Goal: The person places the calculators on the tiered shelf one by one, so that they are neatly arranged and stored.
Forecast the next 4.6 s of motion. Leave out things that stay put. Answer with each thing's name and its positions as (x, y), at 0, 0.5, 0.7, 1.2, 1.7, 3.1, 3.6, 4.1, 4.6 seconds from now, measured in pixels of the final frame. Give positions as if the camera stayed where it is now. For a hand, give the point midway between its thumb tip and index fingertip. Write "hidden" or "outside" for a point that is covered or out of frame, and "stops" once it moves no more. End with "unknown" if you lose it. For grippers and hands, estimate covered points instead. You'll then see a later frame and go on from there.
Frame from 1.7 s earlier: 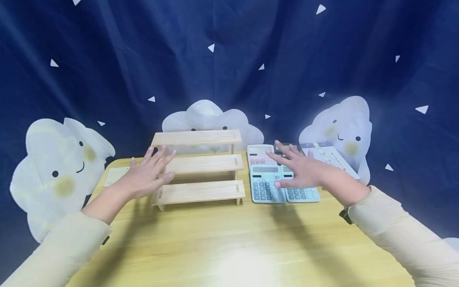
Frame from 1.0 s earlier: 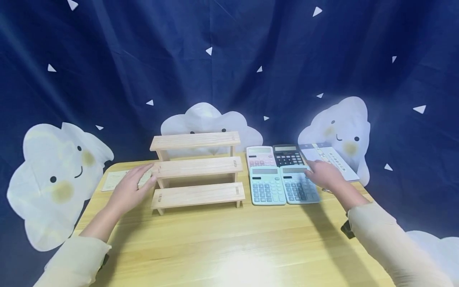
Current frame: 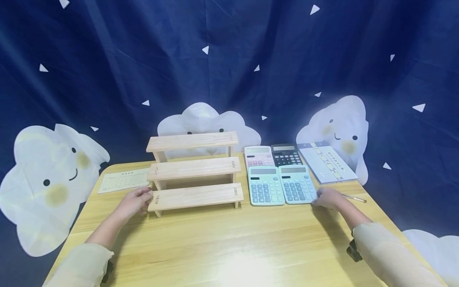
light blue calculator: (298, 185) (297, 185) (297, 184) (296, 182) (298, 179) (234, 131) (227, 129) (225, 129) (219, 134)
left hand: (149, 192) (154, 197) stops
right hand: (316, 204) (316, 203) (314, 203) (313, 197) (318, 191) (249, 144) (242, 144) (241, 143) (238, 146)

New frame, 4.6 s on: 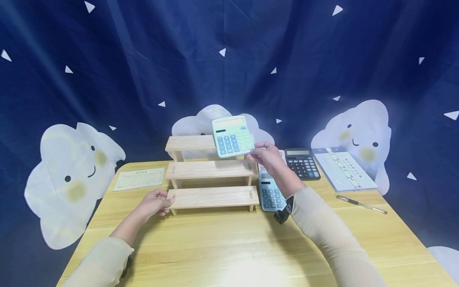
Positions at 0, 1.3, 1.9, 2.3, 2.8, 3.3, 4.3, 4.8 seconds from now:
right hand: (252, 149) (265, 153) (295, 176) (300, 197) (294, 208) (295, 210) (291, 205) (296, 196)

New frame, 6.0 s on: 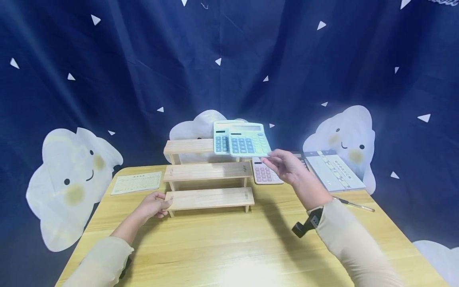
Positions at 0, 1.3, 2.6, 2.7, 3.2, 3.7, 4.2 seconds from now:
light blue calculator: (249, 140) (192, 143) (190, 139) stops
right hand: (269, 154) (202, 158) (200, 154) (201, 157) (201, 176) (242, 155) (280, 155)

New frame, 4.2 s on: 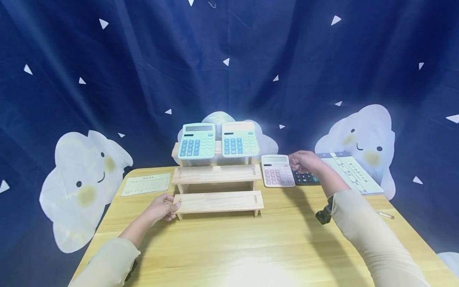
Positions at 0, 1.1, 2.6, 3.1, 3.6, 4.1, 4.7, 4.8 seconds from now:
black calculator: (305, 174) (305, 168) (304, 165) (308, 163) (301, 162) (289, 169) (273, 178) (270, 180)
right hand: (291, 158) (323, 184) (317, 180) (322, 176) (318, 175) (312, 183) (296, 190) (293, 191)

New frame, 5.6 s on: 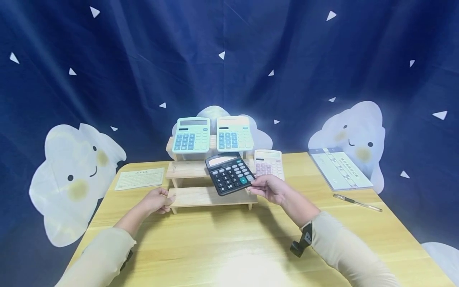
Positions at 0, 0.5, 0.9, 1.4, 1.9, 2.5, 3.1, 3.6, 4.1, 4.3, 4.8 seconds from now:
black calculator: (230, 174) (231, 165) stops
right hand: (251, 183) (245, 180) (242, 180) (240, 181) (233, 181) (232, 179) (250, 186) (280, 177) (279, 179) (279, 180) (278, 183)

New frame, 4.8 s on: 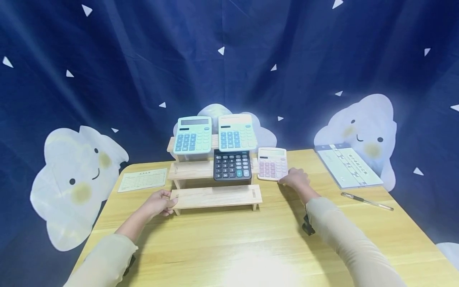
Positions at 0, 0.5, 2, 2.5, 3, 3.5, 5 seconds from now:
pink calculator: (273, 164) (273, 163) (278, 166) (291, 156) (288, 167) (257, 175) (195, 172)
right hand: (283, 182) (282, 180) (293, 176) (309, 168) (310, 177) (282, 183) (209, 187)

